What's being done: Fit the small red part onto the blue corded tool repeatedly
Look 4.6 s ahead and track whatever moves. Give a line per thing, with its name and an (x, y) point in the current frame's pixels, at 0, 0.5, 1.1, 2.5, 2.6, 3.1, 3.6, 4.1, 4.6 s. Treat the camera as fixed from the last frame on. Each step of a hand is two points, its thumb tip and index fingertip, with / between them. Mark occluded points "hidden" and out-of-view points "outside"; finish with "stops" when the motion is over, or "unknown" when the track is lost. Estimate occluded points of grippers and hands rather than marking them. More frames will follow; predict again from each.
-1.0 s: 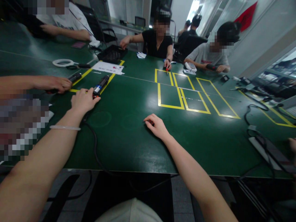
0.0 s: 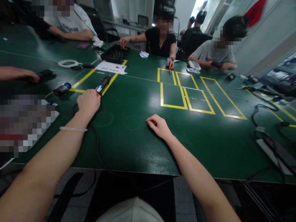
blue and black corded electric screwdriver: (100, 88) (100, 88) (100, 88) (100, 87) (100, 87) (107, 90) (137, 104) (147, 111) (148, 110)
small red part: (98, 94) (123, 103) (145, 121) (145, 122) (145, 122) (144, 123) (145, 120) (145, 122) (144, 120)
left hand: (101, 96)/(95, 95) (123, 100)/(123, 100) (144, 121)/(148, 114) (102, 98)/(92, 92) (102, 98)/(93, 94) (110, 102)/(103, 94) (135, 117)/(134, 106) (144, 125)/(146, 112) (144, 121)/(144, 110)

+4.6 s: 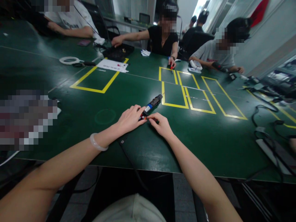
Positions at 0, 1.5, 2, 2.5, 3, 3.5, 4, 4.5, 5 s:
blue and black corded electric screwdriver: (150, 107) (104, 85) (104, 85) (104, 85) (104, 85) (104, 85) (103, 85) (116, 91) (143, 104)
small red part: (145, 118) (108, 89) (146, 124) (147, 118) stops
left hand: (145, 119)/(146, 108) (111, 92)/(109, 89) (148, 123)/(152, 111) (148, 121)/(147, 119) (146, 121)/(146, 118) (131, 104)/(129, 94) (107, 96)/(96, 90) (118, 104)/(113, 94) (140, 118)/(140, 105)

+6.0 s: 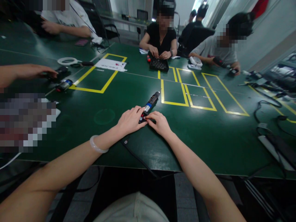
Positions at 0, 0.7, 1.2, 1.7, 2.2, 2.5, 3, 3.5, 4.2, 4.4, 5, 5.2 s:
blue and black corded electric screwdriver: (148, 107) (139, 99) (108, 86) (98, 82) stops
small red part: (145, 118) (134, 108) (105, 94) (98, 92) (92, 88) (120, 98) (145, 120) (149, 116) (146, 115) (147, 117) stops
left hand: (146, 121)/(145, 109) (136, 110)/(134, 99) (110, 95)/(103, 89) (102, 93)/(94, 89) (96, 88)/(92, 88) (120, 94)/(121, 92) (146, 119)/(150, 107) (147, 119)/(149, 114) (146, 117)/(146, 116) (146, 118)/(146, 118) (102, 96)/(93, 91) (102, 97)/(94, 90)
right hand: (147, 120)/(145, 120) (150, 120)/(147, 116) (150, 120)/(147, 117) (150, 120)/(147, 118) (150, 120)/(147, 119) (150, 120)/(147, 119) (145, 123)/(144, 120) (151, 114)/(150, 117) (148, 119)/(149, 115) (147, 120)/(149, 117) stops

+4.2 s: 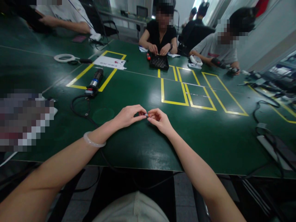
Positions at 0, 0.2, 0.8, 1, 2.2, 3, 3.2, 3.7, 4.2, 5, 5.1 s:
blue and black corded electric screwdriver: (94, 83) (94, 83) (95, 82) (95, 82) (151, 109) (151, 108) (152, 108) (152, 106) (133, 94) (99, 82) (100, 83)
small red part: (147, 115) (147, 117) (146, 118) (146, 117) (149, 118) (148, 117) (148, 117) (144, 115) (126, 103) (94, 90) (94, 91)
left hand: (146, 117)/(146, 115) (146, 118)/(146, 117) (101, 95)/(92, 89) (100, 95)/(93, 88) (144, 122)/(148, 109) (148, 121)/(148, 110) (148, 120)/(148, 109) (145, 117)/(147, 105) (128, 104)/(126, 94) (99, 91)/(91, 86) (99, 91)/(91, 88)
right hand: (148, 119)/(149, 114) (147, 120)/(149, 117) (148, 120)/(149, 118) (148, 120)/(149, 118) (148, 121)/(151, 119) (150, 120)/(150, 119) (151, 119)/(150, 120) (153, 117)/(151, 116) stops

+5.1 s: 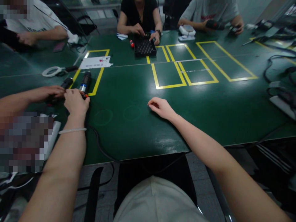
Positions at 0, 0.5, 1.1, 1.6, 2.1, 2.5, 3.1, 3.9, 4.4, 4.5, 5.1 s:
small red part: (86, 96) (106, 93) (142, 112) stops
left hand: (90, 95)/(82, 93) (103, 89)/(105, 87) (143, 112)/(142, 110) (144, 112)/(142, 109) (144, 113)/(142, 109) (143, 112)/(141, 108) (143, 113)/(141, 108) (142, 110)/(144, 105) (142, 111)/(145, 104) (142, 111)/(145, 104) (143, 113)/(145, 105)
right hand: (150, 106)/(149, 107) (148, 106)/(148, 107) (144, 115)/(144, 110) (144, 112)/(145, 109) (143, 113)/(145, 109) (144, 114)/(145, 108) (145, 112)/(143, 108) (145, 111)/(144, 109) stops

